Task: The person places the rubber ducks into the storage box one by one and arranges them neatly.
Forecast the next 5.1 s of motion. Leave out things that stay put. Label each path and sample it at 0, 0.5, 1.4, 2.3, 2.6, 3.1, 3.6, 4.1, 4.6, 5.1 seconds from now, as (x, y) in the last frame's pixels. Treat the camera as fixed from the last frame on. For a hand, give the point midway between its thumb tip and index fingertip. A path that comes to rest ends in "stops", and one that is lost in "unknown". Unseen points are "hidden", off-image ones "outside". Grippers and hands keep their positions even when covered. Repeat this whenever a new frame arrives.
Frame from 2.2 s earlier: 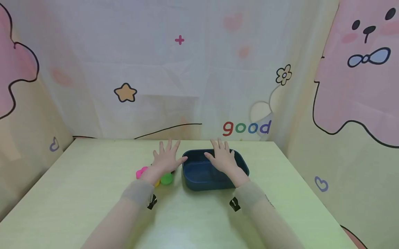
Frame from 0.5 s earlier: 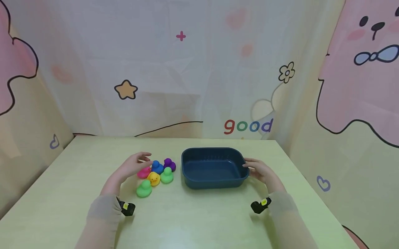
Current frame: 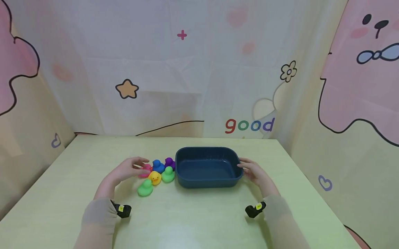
green rubber duck: (145, 189) (145, 189) (145, 188) (130, 179) (129, 180) (129, 179) (130, 179) (127, 175) (126, 167) (132, 164)
left hand: (156, 164) (153, 176) (153, 182) (138, 173) (137, 175) (137, 175) (139, 177) (137, 172) (136, 165) (141, 161)

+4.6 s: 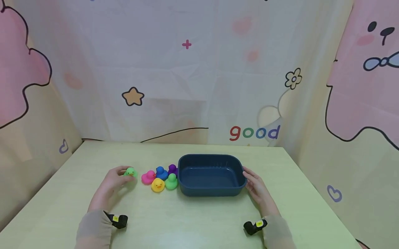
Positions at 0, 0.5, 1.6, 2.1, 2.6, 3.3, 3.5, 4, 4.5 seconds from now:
green rubber duck: (130, 173) (136, 170) (181, 154) (209, 157) (224, 161) (227, 170) stops
left hand: (140, 170) (145, 167) (184, 151) (212, 154) (227, 158) (228, 168) (228, 169) (225, 166) (211, 160)

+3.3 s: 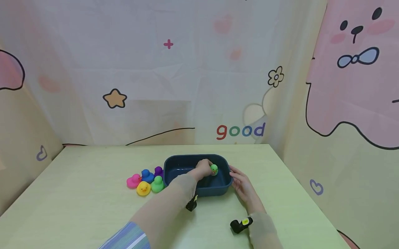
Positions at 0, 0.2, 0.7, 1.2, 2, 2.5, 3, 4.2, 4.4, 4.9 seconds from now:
pink rubber duck: (133, 181) (133, 181) (133, 181) (133, 181) (133, 181) (133, 181) (134, 182) (127, 176) (128, 177) (129, 180)
left hand: (215, 167) (215, 169) (212, 166) (198, 160) (155, 159) (146, 169) (144, 175) (138, 169) (138, 170) (138, 173)

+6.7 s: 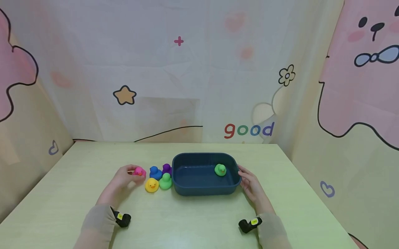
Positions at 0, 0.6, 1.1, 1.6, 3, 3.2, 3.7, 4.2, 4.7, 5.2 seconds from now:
pink rubber duck: (140, 173) (138, 169) (137, 170) (143, 165) (206, 157) (208, 160) (208, 167) stops
left hand: (149, 170) (146, 166) (145, 166) (151, 161) (210, 156) (211, 158) (212, 165) (211, 166) (207, 162) (182, 152)

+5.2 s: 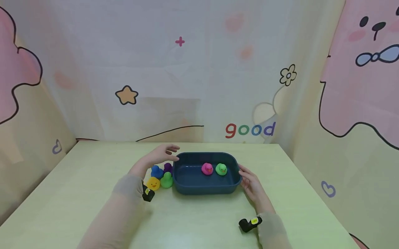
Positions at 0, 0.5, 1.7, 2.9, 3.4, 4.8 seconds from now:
blue rubber duck: (156, 172) (156, 172) (150, 169) (144, 170) (143, 171) (145, 165)
left hand: (183, 152) (167, 161) (156, 165) (149, 168) (148, 166) (151, 161)

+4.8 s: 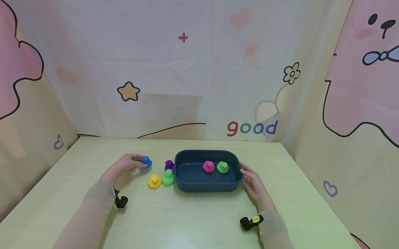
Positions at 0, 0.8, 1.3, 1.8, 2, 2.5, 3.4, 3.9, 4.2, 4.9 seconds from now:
blue rubber duck: (146, 163) (156, 158) (167, 153) (183, 149) (189, 152) (196, 156) (196, 163) (195, 166) stops
left hand: (153, 159) (162, 155) (171, 150) (187, 147) (193, 149) (200, 154) (199, 162) (198, 164) (198, 164) (188, 156)

